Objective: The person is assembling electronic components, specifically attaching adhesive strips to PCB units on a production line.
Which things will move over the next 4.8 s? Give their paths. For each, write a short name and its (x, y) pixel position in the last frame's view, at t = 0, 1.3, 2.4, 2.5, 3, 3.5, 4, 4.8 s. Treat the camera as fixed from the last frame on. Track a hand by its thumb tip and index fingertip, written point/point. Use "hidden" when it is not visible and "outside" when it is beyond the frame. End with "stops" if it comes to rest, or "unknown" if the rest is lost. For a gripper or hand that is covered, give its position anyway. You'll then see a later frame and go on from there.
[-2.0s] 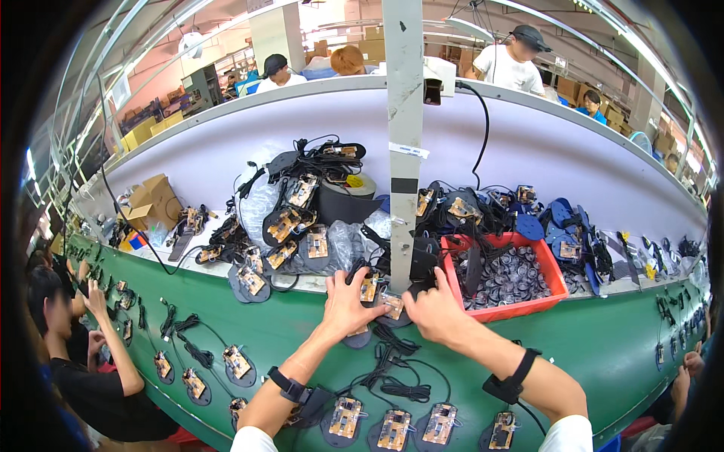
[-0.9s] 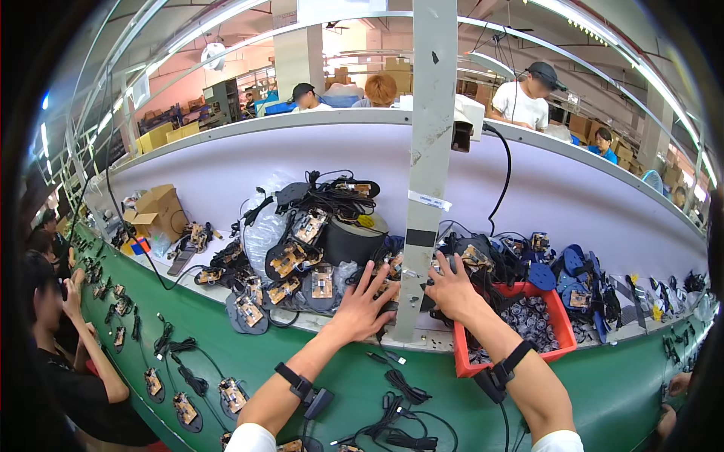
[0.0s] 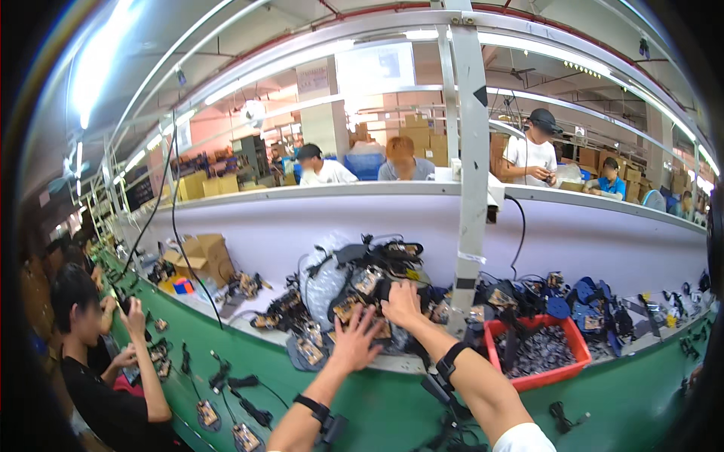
large black tape roll with yellow core: (405, 294) (379, 257) outside outside outside outside hidden outside
left hand: (381, 348)/(382, 322) (390, 343)/(386, 313) outside/(483, 431) outside/(462, 448) unknown
right hand: (383, 303)/(394, 289) (399, 218)/(404, 227) (581, 447)/(570, 445) outside outside unknown

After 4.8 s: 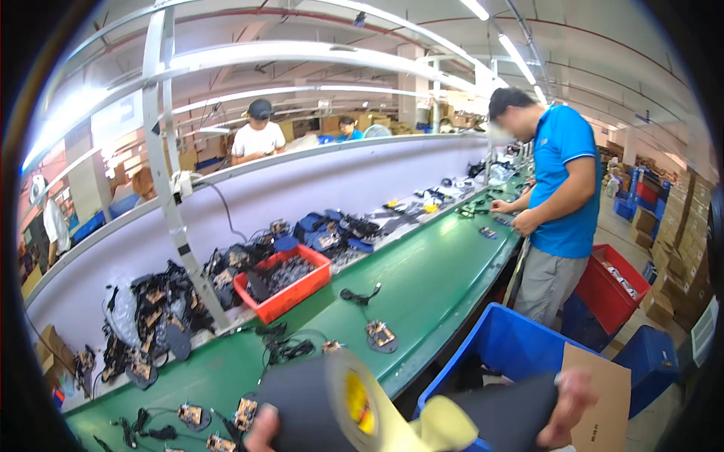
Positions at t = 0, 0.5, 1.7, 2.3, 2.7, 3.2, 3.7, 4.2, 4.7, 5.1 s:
large black tape roll with yellow core: (317, 405) (335, 372) (370, 390) (244, 434) (286, 445) outside outside outside outside outside
left hand: (256, 402)/(278, 387) (268, 410)/(292, 376) (359, 429)/(356, 385) (215, 403)/(256, 416) (273, 451)/(322, 451) outside outside outside outside outside
right hand: (527, 449)/(559, 426) (403, 376)/(373, 400) (449, 394)/(446, 384) (469, 386)/(461, 380) (444, 322)/(448, 311) (422, 367)/(430, 366) outside outside outside outside

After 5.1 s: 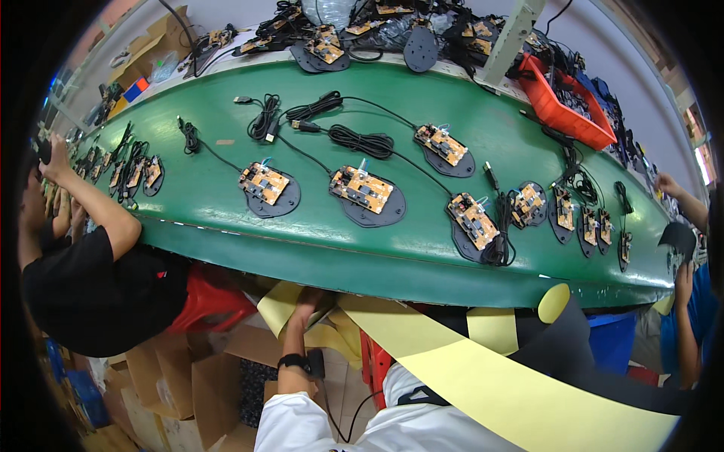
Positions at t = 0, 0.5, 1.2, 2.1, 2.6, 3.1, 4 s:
black adhesive strip with yellow backing: hidden hidden (289, 266) (458, 336) (415, 335) (436, 377) (439, 337)
left hand: (327, 286)/(325, 282) (342, 327)/(338, 328) (321, 364)/(295, 325) (436, 363)/(426, 338) (300, 361)/(299, 318) (303, 312)/(299, 293) (491, 252)/(490, 205)
right hand: (571, 411)/(589, 392) (576, 315)/(607, 277) outside/(248, 424) (524, 351)/(538, 326) (533, 440)/(527, 430) (572, 405)/(569, 387) (651, 380)/(649, 380)

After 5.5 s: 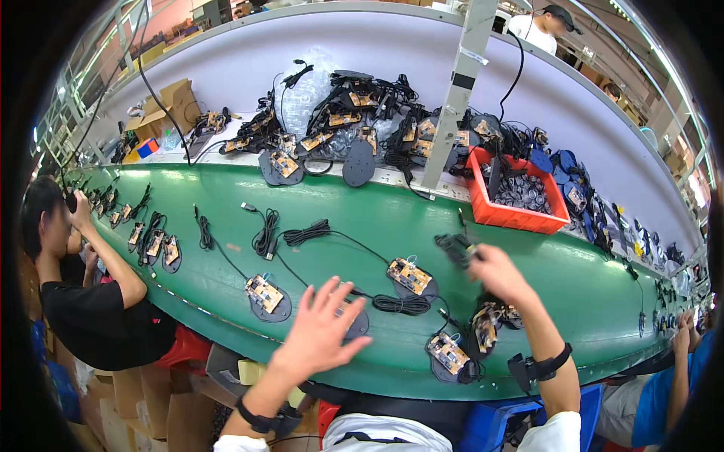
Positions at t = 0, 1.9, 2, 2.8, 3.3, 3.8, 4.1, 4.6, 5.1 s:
black adhesive strip with yellow backing: (396, 409) (396, 409) (396, 409) (396, 409) (396, 409) (396, 409) (396, 409) (396, 409) (379, 425)
mouse base with PCB and cable: (267, 297) (267, 297) (267, 297) (265, 304) (264, 304) (309, 252) (368, 260) (338, 268) (338, 268)
mouse base with PCB and cable: (350, 319) (295, 285) (295, 285) (295, 285) (295, 285) (340, 274) (395, 288) (404, 289) (404, 289)
mouse base with PCB and cable: (412, 279) (412, 279) (412, 279) (412, 279) (412, 279) (469, 304) (469, 292) stops
bunch of mouse bases with PCBs and cables: (475, 322) (526, 273) (525, 264) (400, 74) (347, 90) (364, 87) stops
left hand: (362, 337)/(356, 300) (523, 273)/(524, 253) (528, 258)/(527, 241) (310, 335)/(281, 300) (302, 330)/(273, 297) (335, 304)/(341, 270) (370, 310)/(383, 265) (391, 445)/(405, 437) (340, 436)/(349, 426)
right hand: (472, 275)/(477, 269) (543, 249)/(540, 250) (540, 241)/(531, 240) (397, 52)/(415, 49) (344, 105)/(349, 79) (459, 308)/(486, 306) (463, 313)/(498, 292) outside (443, 424)/(451, 421)

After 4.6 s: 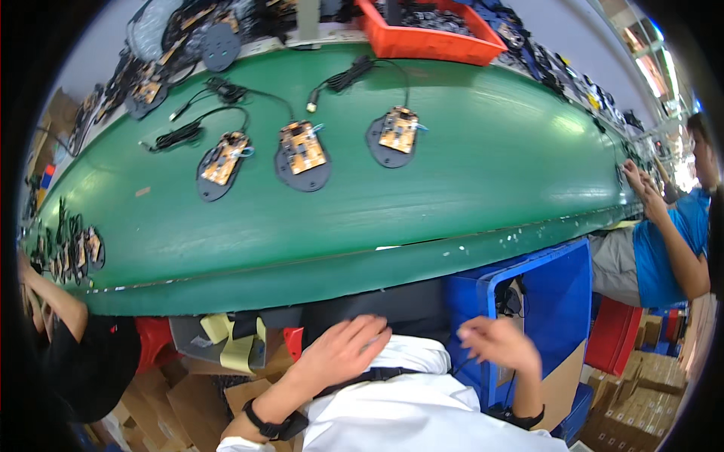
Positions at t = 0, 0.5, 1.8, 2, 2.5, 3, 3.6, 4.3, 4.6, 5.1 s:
black adhesive strip with yellow backing: (379, 314) (362, 323) (266, 276) (262, 261) (190, 262) (304, 265) (339, 242) (323, 238) (340, 245) hidden
mouse base with PCB and cable: (224, 162) (224, 162) (224, 162) (234, 161) (142, 190) stops
mouse base with PCB and cable: (302, 154) (302, 154) (302, 154) (312, 160) (208, 194) stops
mouse base with PCB and cable: (395, 136) (395, 136) (401, 135) (368, 143) (257, 159) (336, 179) (302, 170) (271, 165) (290, 170) (317, 171)
red plastic bin of scroll wheels: (430, 27) (430, 27) (430, 27) (430, 27) (430, 27) (430, 27) (430, 27) (418, 21) (410, 18) (408, 19)
black mouse base with PCB and cable: outside outside outside outside outside (394, 1) outside outside outside hidden
blue mouse base with PCB: hidden hidden (518, 9) (518, 9) (518, 9) (518, 9) (518, 9) (518, 9) (518, 9) (527, 48)
left hand: (373, 347)/(383, 333) (321, 353)/(324, 339) (265, 253)/(254, 232) (257, 218)/(253, 211) (168, 236)/(164, 202) (281, 269)/(286, 223) (316, 256)/(307, 243) (295, 246)/(278, 240) (313, 257)/(297, 251) (328, 261)/(316, 249)
right hand: (462, 333)/(463, 337) (424, 303)/(433, 297) (384, 164)/(394, 117) (334, 205)/(319, 146) (258, 197)/(235, 149) (409, 20)/(414, 14) outside (394, 60)/(414, 45) (356, 39)/(386, 37) (498, 49)/(502, 43)

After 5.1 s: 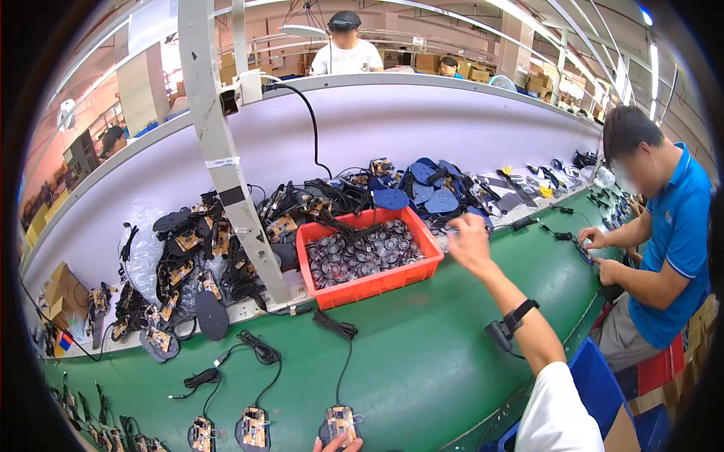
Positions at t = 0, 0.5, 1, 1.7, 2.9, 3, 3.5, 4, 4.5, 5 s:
mouse base with PCB and cable: (253, 429) (253, 429) (253, 429) (253, 429) (272, 423) (276, 424) (300, 429) stops
mouse base with PCB and cable: (339, 427) (344, 424) (349, 424) (354, 422) (391, 421) (392, 422) (401, 419) (350, 433) stops
blue mouse base with PCB: (470, 233) (481, 228) (484, 221) (477, 215) hidden hidden hidden hidden hidden hidden
right hand: (449, 234)/(451, 225) (481, 246)/(475, 233) (497, 236)/(495, 222) (462, 227)/(468, 230) (397, 409)/(385, 393) (398, 411)/(385, 395) (404, 410)/(396, 394) (346, 431)/(331, 408) outside outside

